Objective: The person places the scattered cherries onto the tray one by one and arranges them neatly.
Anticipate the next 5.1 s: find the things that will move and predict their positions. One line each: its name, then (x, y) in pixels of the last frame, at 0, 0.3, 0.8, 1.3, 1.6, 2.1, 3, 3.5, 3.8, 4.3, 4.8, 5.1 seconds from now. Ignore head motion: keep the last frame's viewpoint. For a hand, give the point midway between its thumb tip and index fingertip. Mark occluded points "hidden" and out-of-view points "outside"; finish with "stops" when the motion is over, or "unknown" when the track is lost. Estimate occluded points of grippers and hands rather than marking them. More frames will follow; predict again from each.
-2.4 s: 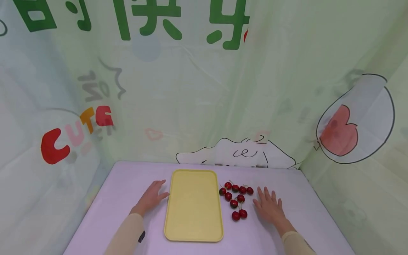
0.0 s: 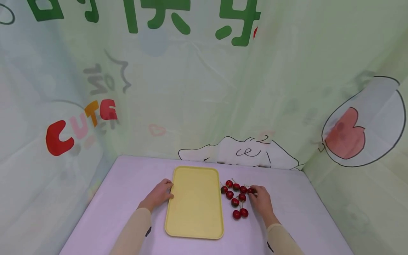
red cherry: (251, 190) (250, 188) (249, 185) (236, 179) (223, 176) (208, 179) (195, 178) (193, 178) (192, 179) (188, 178) (186, 176) (185, 175)
right hand: (260, 190) (260, 188) (259, 184) (245, 178) (232, 175) (216, 177) (205, 177) (203, 177) (201, 178) (198, 177) (195, 175) (195, 175)

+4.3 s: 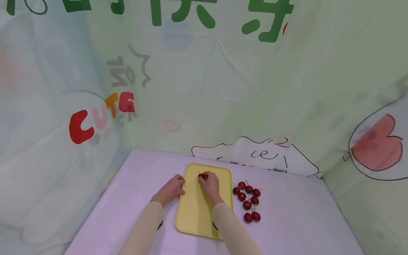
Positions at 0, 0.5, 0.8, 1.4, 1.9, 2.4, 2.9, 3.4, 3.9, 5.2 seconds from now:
right hand: (210, 176) (208, 174) (208, 174) (210, 172) (228, 173) (252, 176) (268, 183) (276, 190) (273, 193) (267, 190)

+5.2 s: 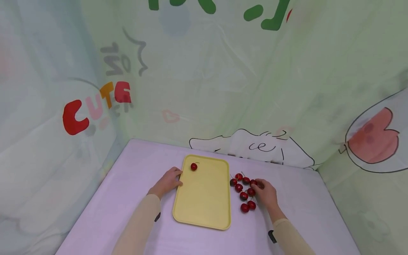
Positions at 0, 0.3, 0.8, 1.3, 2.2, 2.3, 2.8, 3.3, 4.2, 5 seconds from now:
red cherry: (253, 183) (254, 181) (245, 171) (233, 167) (214, 168) (212, 169) (209, 170) (207, 169) stops
right hand: (264, 183) (265, 180) (255, 170) (243, 166) (224, 168) (222, 168) (219, 170) (216, 168) (218, 168) (242, 176)

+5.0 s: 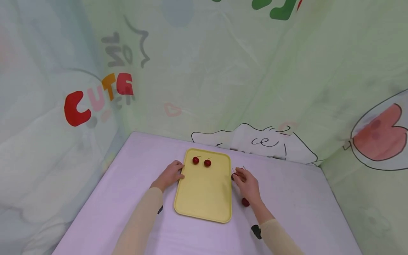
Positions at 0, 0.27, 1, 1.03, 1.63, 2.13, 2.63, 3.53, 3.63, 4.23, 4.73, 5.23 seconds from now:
red cherry: (248, 175) (248, 175) (248, 175) (248, 175) (248, 175) (248, 175) (247, 174) (246, 171) (245, 170) (236, 162) (227, 161) (221, 164)
right hand: (244, 172) (256, 171) (267, 177) (267, 177) (261, 174) (260, 174) (258, 172) (256, 170) (255, 168) (246, 161) (236, 160) (230, 164)

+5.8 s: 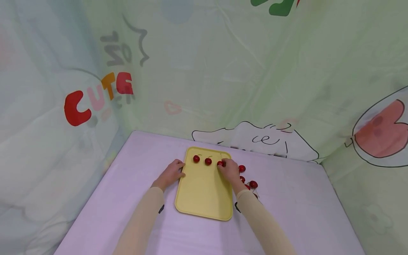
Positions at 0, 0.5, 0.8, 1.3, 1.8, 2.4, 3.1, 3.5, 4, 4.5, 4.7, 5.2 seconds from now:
red cherry: (253, 197) (253, 197) (253, 197) (253, 197) (253, 197) (253, 197) (253, 197) (253, 197) (253, 196) (253, 195) (254, 194) (240, 179)
right hand: (230, 163) (231, 161) (233, 163) (239, 167) (256, 171) (268, 177) (269, 182) (268, 185) (266, 195) (264, 195) (264, 193) (249, 179)

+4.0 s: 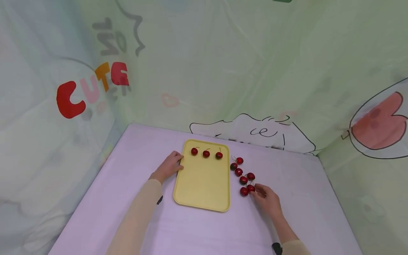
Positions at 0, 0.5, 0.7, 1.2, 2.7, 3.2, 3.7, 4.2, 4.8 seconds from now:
red cherry: (251, 188) (251, 188) (252, 187) (238, 172) (192, 162) stops
right hand: (263, 187) (261, 187) (262, 186) (247, 172) (202, 160) (200, 160) (203, 160) (225, 162) (256, 166)

